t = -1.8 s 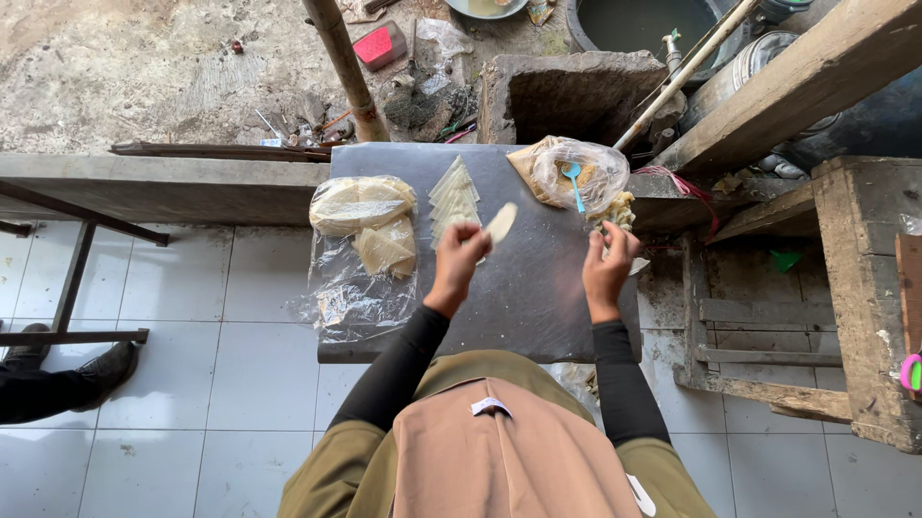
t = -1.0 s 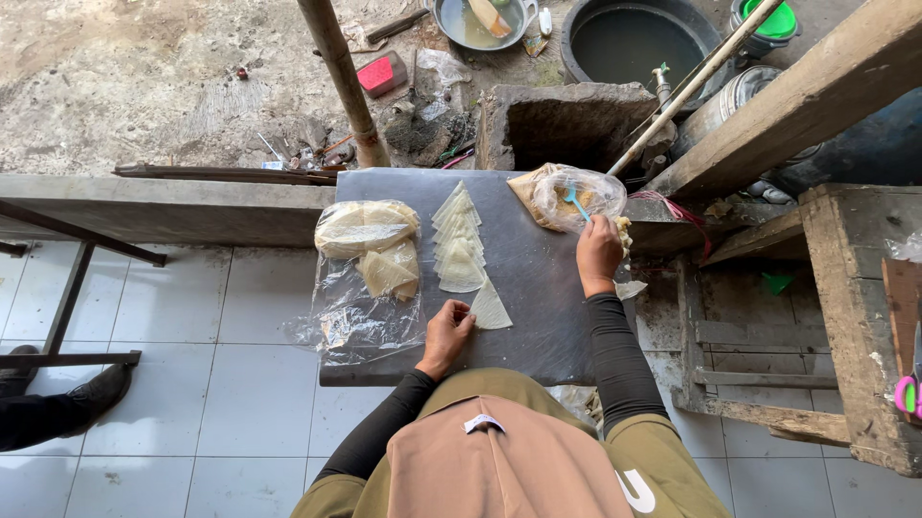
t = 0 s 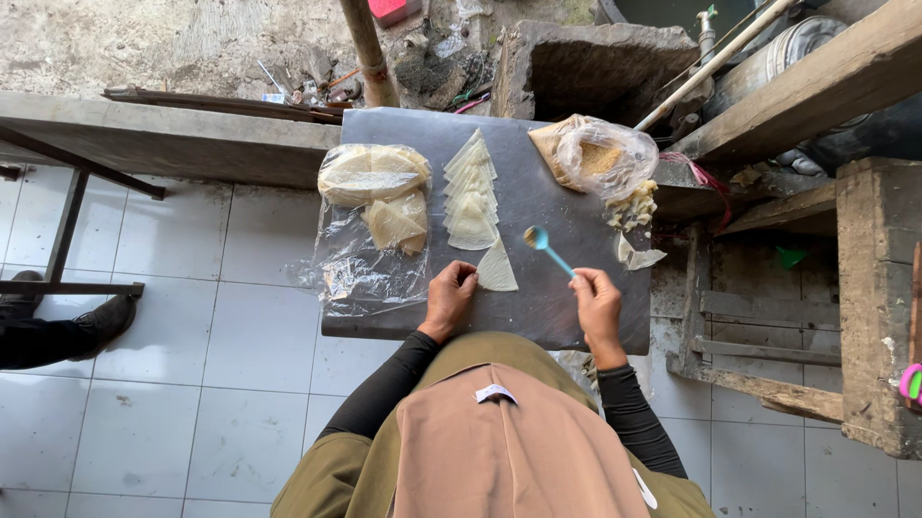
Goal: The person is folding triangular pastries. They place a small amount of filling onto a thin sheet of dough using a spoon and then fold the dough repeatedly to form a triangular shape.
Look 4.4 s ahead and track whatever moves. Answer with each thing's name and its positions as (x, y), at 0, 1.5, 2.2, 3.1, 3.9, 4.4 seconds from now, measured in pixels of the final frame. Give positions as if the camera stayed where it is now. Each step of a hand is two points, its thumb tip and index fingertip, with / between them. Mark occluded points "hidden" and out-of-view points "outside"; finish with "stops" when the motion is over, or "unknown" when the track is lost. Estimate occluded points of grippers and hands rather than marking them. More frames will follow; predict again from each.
blue plastic spoon: (552, 252) (596, 167) stops
right hand: (578, 277)/(576, 271) (625, 190)/(637, 177) (511, 283)/(506, 276) (492, 289)/(493, 276) (498, 283)/(494, 275) (497, 282)/(496, 275)

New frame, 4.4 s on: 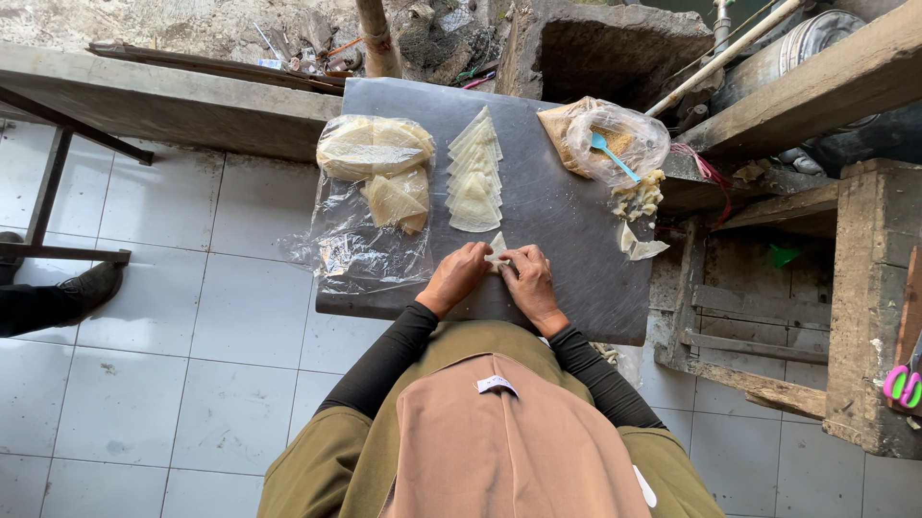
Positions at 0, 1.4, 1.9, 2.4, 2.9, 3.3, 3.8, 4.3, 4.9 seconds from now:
thin triangular pastry wrapper: (474, 210) (474, 210) (474, 210) (474, 210) (474, 210) (474, 210) (474, 210) (474, 210) (515, 203)
left hand: (487, 264)/(487, 252) (484, 256)/(479, 252) (483, 254)/(476, 250) (482, 251)/(477, 244) (479, 267)/(480, 265) (488, 260)/(485, 257) (479, 254)/(475, 241) (458, 229)/(448, 230) (510, 205)/(504, 202)
right hand: (502, 266)/(502, 258) (493, 261)/(496, 257) (495, 257)/(495, 251) (499, 256)/(495, 246) (502, 269)/(496, 264) (506, 264)/(500, 240) (510, 271)/(513, 261) (636, 361)/(650, 364) (663, 254)/(674, 248)

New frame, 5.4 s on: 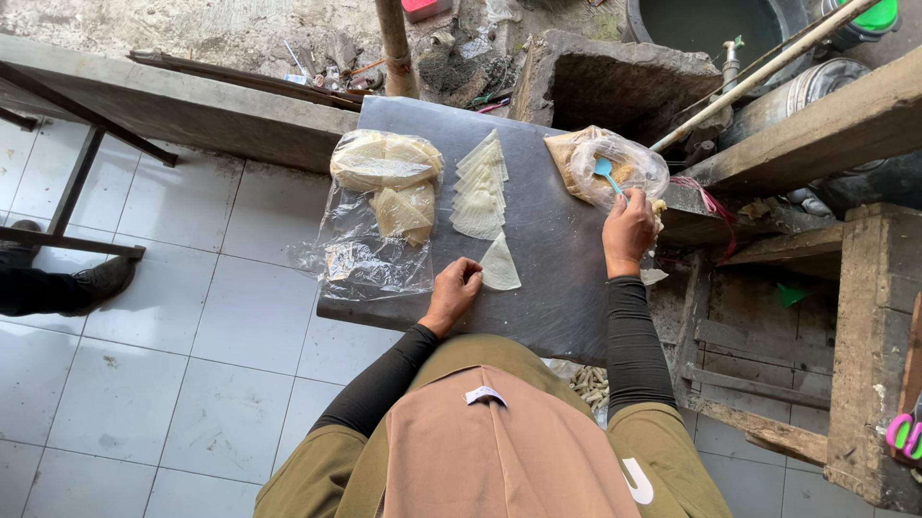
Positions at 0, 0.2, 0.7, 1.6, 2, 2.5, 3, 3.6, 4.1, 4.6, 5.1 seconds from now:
blue plastic spoon: (611, 178) (616, 175) (627, 183) (513, 277) (513, 276) (551, 246) (612, 180) stops
right hand: (619, 194)/(627, 192) (627, 193)/(632, 189) (638, 201)/(636, 199) (538, 292)/(538, 285) (540, 294)/(541, 287) (577, 270)/(578, 263) (624, 202)/(650, 191) (511, 287)/(510, 277) (498, 282)/(499, 275) stops

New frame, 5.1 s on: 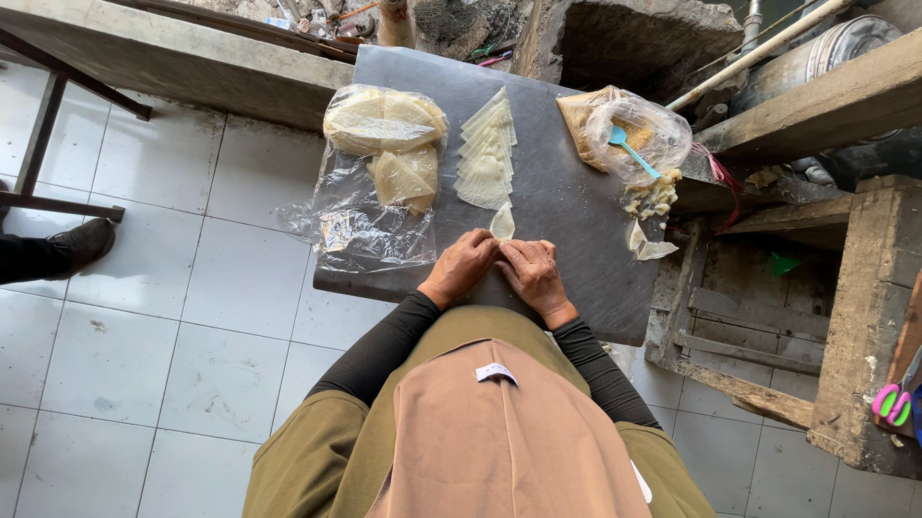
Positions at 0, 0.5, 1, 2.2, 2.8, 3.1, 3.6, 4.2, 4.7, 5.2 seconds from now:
thin triangular pastry wrapper: (501, 229) (502, 226) (503, 225) (502, 222) (501, 222) (501, 225) (502, 256) (508, 236) (536, 243) (655, 378)
left hand: (493, 254)/(495, 245) (491, 243)/(493, 236) (491, 231)/(489, 224) (492, 230)/(487, 227) (492, 226)/(487, 222) (490, 231)/(487, 227) (490, 258)/(487, 255) (496, 236)/(495, 230) (492, 227)/(485, 213) (474, 203)/(461, 197)
right hand: (502, 262)/(503, 247) (508, 240)/(507, 234) (503, 241)/(504, 235) (504, 239)/(506, 233) (505, 233)/(506, 226) (503, 236)/(506, 224) (509, 274)/(505, 259) (524, 239)/(518, 216) (539, 251)/(542, 243) (655, 370)/(663, 370)

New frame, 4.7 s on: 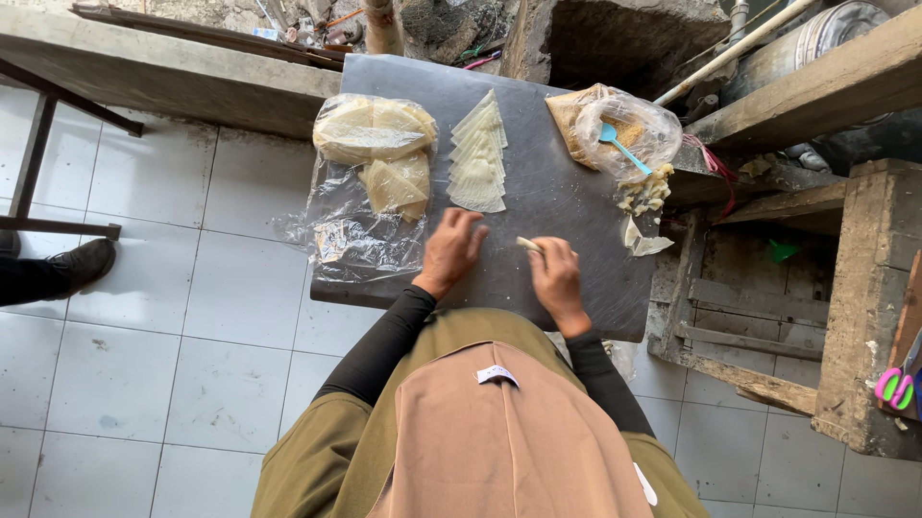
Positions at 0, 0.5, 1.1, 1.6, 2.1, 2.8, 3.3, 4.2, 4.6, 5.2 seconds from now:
blue plastic spoon: (622, 148) (622, 148) (622, 148) (622, 148) (622, 148) (622, 148) (623, 145) (639, 134) (628, 143) (631, 151)
thin triangular pastry wrapper: (529, 245) (654, 373) hidden hidden hidden hidden hidden hidden hidden hidden
thin triangular pastry wrapper: (477, 191) (477, 191) (477, 191) (485, 198) (558, 168) (501, 232) stops
left hand: (485, 231)/(477, 217) (466, 206)/(452, 201) (464, 200)/(456, 198) (479, 192)/(470, 178) (473, 192)/(468, 183) (483, 233)/(476, 227) stops
right hand: (532, 252)/(535, 244) (654, 365)/(662, 365) (704, 315)/(717, 309) (476, 223)/(488, 195) (559, 164)/(560, 163) (575, 189)/(582, 183) (634, 165)/(645, 166) (641, 147)/(646, 148) (637, 160)/(640, 156) (644, 168)/(641, 166)

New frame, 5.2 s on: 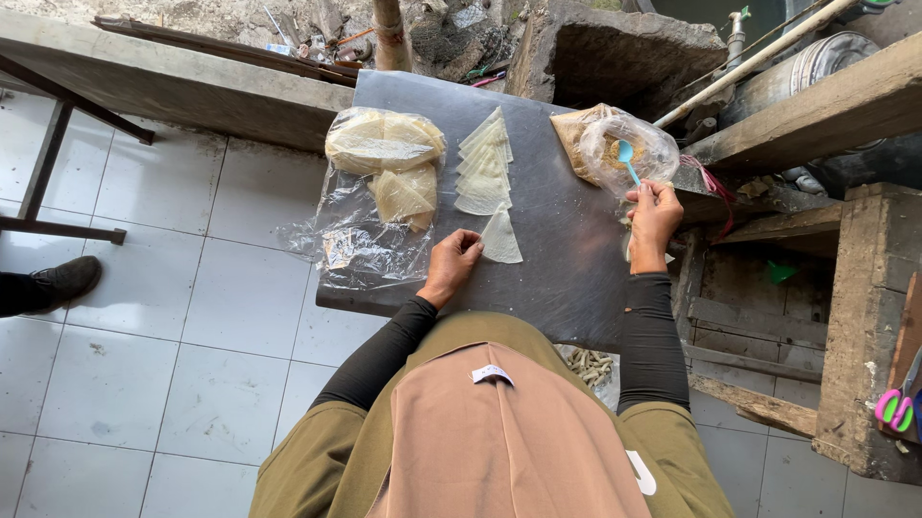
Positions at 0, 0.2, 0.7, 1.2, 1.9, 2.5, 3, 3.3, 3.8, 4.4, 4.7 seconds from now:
blue plastic spoon: (631, 165) (641, 171) (541, 245) (513, 253) (551, 236) (631, 158) (621, 161) stops
right hand: (643, 183)/(640, 181) (654, 192)/(650, 188) (560, 258)/(556, 254) (534, 268)/(532, 260) (568, 259)/(571, 251) (648, 180)/(677, 167) (529, 268)/(530, 258) (517, 263)/(513, 255) (512, 255)/(512, 241) (501, 255)/(500, 246) (496, 257)/(497, 249)

